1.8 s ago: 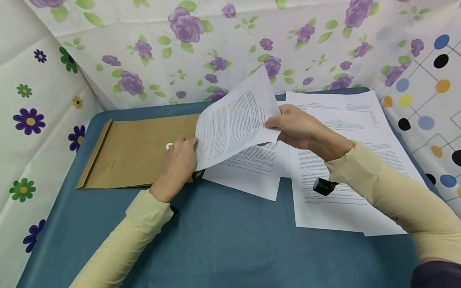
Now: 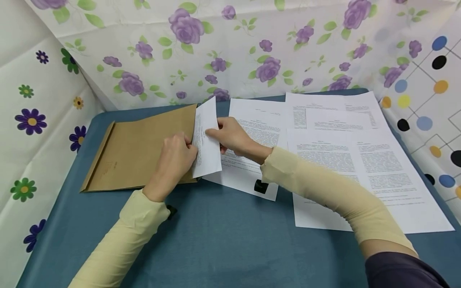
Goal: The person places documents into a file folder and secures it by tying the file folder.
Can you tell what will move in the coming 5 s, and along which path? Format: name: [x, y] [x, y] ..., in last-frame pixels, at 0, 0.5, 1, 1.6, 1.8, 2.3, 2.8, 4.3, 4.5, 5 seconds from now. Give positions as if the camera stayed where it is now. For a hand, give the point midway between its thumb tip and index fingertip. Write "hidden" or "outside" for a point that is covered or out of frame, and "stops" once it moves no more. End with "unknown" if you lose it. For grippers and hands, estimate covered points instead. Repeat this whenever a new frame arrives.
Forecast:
right hand: [204, 131] [207, 142] [211, 147] [206, 144] [207, 145] [203, 146] [195, 152] [192, 155] [193, 157] [191, 164]

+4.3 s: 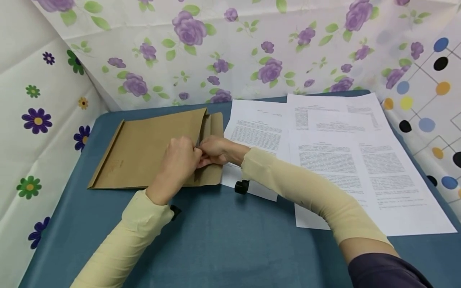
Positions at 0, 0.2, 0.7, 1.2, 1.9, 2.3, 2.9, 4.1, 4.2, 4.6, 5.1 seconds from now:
printed white sheet: [328, 174] [328, 174] [328, 174] [328, 174] [328, 174] [329, 178] [329, 179] [349, 164] [348, 157] [313, 128] [276, 91]
left hand: [190, 155] [189, 155] [189, 154] [191, 156] [198, 141] [193, 152] [193, 134] [193, 141] stops
right hand: [194, 155] [195, 157] [193, 164] [214, 151] [300, 137] [313, 139] [312, 140] [360, 126] [365, 122] [350, 108] [304, 90]

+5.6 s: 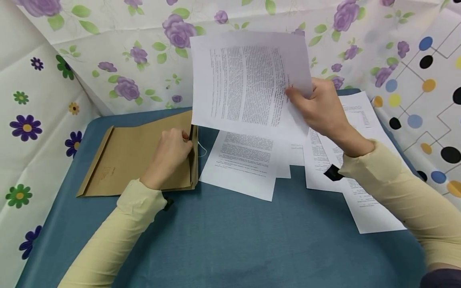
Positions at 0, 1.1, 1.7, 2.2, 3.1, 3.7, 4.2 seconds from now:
printed white sheet: [250, 86] [246, 114] [247, 129] [249, 133] [240, 124] [237, 129] [224, 137]
right hand: [279, 88] [271, 109] [273, 122] [272, 122] [264, 110] [260, 118] [238, 131]

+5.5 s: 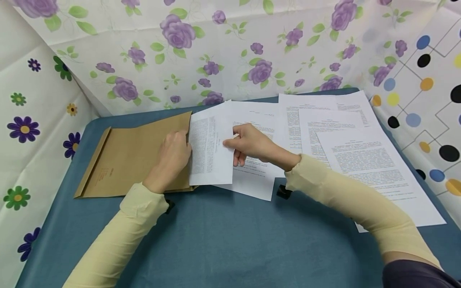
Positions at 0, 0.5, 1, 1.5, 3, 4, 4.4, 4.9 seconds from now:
printed white sheet: [209, 146] [204, 147] [204, 148] [198, 149] [201, 152] [201, 150] [200, 152] [199, 154]
right hand: [227, 146] [212, 145] [212, 146] [194, 145] [204, 153] [196, 140] [192, 142] [195, 144]

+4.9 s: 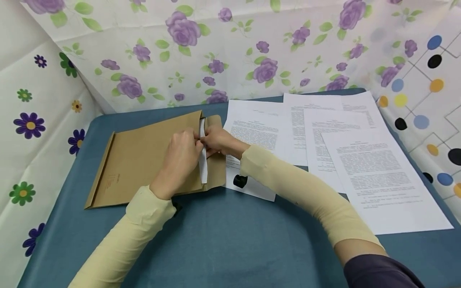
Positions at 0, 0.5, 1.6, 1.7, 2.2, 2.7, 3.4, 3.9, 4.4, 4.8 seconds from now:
right hand: [199, 143] [197, 145] [222, 144] [231, 143] [289, 129] [329, 121] [355, 128] [348, 137] [348, 140] [353, 141]

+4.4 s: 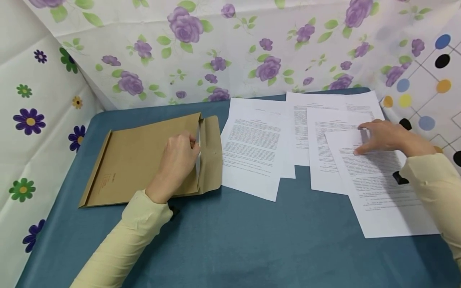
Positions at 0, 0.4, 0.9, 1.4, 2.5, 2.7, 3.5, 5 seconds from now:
printed white sheet: [383, 178] [384, 178] [387, 178] [383, 173] [353, 155] [348, 139] [310, 106] [259, 135]
right hand: [352, 140] [356, 142] [365, 134] [375, 127] [386, 106] [384, 95] [351, 91] [292, 121]

